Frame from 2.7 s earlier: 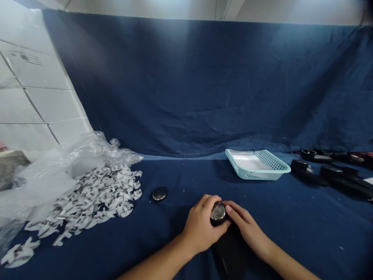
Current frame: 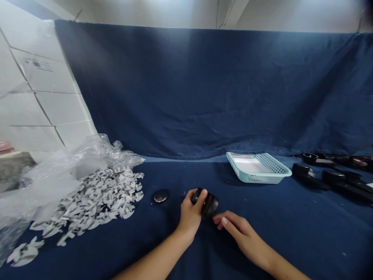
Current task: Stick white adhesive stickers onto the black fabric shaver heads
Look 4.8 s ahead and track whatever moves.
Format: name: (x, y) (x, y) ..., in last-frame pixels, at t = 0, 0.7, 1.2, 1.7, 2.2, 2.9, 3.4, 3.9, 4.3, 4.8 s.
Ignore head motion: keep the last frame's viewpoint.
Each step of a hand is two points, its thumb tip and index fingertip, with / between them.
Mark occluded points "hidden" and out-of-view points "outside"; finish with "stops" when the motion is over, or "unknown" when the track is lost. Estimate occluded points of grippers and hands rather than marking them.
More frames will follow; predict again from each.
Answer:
black fabric shaver with round metal mesh head: (207, 204) (232, 237) (238, 231) (234, 229) (235, 232) (235, 234) (235, 235) (236, 238) (235, 239) (232, 240)
left hand: (205, 190)/(205, 194) (230, 226)/(217, 197) (227, 219)/(220, 196) (217, 207)/(214, 199) (213, 206)/(213, 203) (213, 206)/(214, 203) (212, 206)/(214, 202) (215, 211)/(217, 204) (215, 213)/(217, 205) (216, 214)/(217, 207)
right hand: (221, 217)/(214, 223) (235, 208)/(218, 206) (234, 202)/(224, 201) (229, 204)/(220, 206) (229, 207)/(223, 207) (230, 208)/(222, 205) (228, 208)/(219, 207) (229, 215)/(219, 206) (227, 217)/(218, 206) (226, 219)/(216, 208)

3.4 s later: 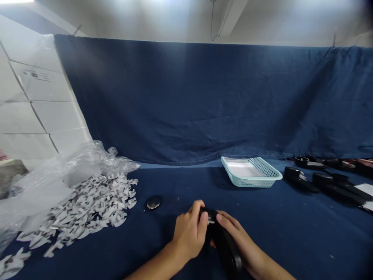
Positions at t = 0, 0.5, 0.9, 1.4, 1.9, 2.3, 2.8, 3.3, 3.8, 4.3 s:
black fabric shaver with round metal mesh head: (224, 241) (225, 244) (224, 245) (221, 246) (222, 248) (226, 249) (226, 247) (227, 242) (235, 242) (236, 242)
left hand: (203, 212)/(206, 208) (206, 217)/(208, 210) (206, 219)/(208, 211) (206, 220)/(208, 213) (207, 219)/(210, 213) (211, 228)/(211, 214) (214, 227)/(211, 212) (215, 226)/(211, 205) (213, 227)/(213, 206) (206, 219)/(213, 207)
right hand: (218, 213)/(211, 212) (218, 220)/(209, 212) (216, 222)/(209, 211) (215, 225)/(208, 214) (217, 223)/(209, 213) (217, 222)/(206, 216) (219, 220)/(208, 214) (221, 215)/(210, 209) (225, 208)/(212, 223) (225, 210)/(212, 229)

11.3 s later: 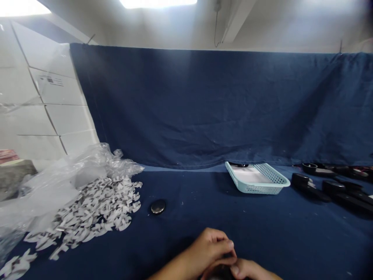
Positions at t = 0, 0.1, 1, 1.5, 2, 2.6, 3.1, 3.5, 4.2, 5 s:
black fabric shaver with round metal mesh head: (221, 275) (224, 271) (233, 234) (233, 235) (227, 231) (227, 229) (224, 226) stops
left hand: (235, 246)/(234, 256) (232, 238)/(232, 252) (231, 237)/(230, 227) (232, 238)/(230, 229) (229, 233)/(232, 228) (234, 266)/(233, 230) (232, 242)/(232, 231) (233, 243)/(231, 231) (233, 238)/(232, 225) (232, 234)/(230, 224)

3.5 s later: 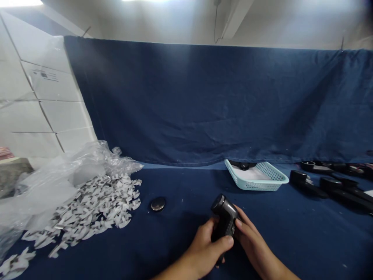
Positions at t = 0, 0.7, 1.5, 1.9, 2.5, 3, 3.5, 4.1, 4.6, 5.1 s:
left hand: (233, 240)/(231, 227) (233, 235)/(231, 221) (232, 230)/(230, 221) (222, 220)/(226, 223) (224, 222)/(226, 222) (224, 223)/(227, 223) (224, 223)/(226, 222) (234, 246)/(230, 220) (231, 244)/(231, 221) (234, 241)/(231, 218)
right hand: (237, 216)/(228, 205) (234, 220)/(228, 205) (235, 218)/(228, 205) (236, 215)/(229, 200) (231, 227)/(229, 203) (231, 225)/(230, 203) (231, 223)/(228, 202) (236, 218)/(228, 201) stops

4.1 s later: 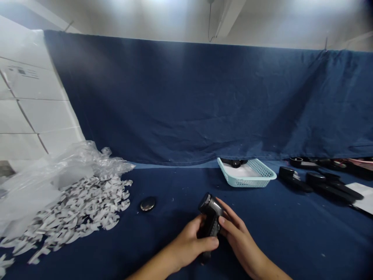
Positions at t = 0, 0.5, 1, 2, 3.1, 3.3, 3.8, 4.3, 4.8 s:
black fabric shaver with round metal mesh head: (211, 224) (209, 223) (209, 222) (217, 232) (220, 239) (220, 238) (219, 237) (218, 235) (217, 238)
left hand: (219, 244)/(217, 218) (216, 242)/(218, 219) (219, 239)/(217, 216) (210, 253)/(213, 213) (219, 271)/(224, 223) (219, 272)/(224, 225) (215, 265)/(219, 224) (214, 263)/(218, 224) (215, 268)/(220, 229)
right hand: (222, 216)/(216, 200) (220, 221)/(215, 201) (220, 219)/(216, 200) (215, 235)/(222, 209) (217, 240)/(220, 219) (216, 240)/(219, 221) (216, 239)/(218, 217) (216, 244)/(215, 217) (215, 242)/(215, 219)

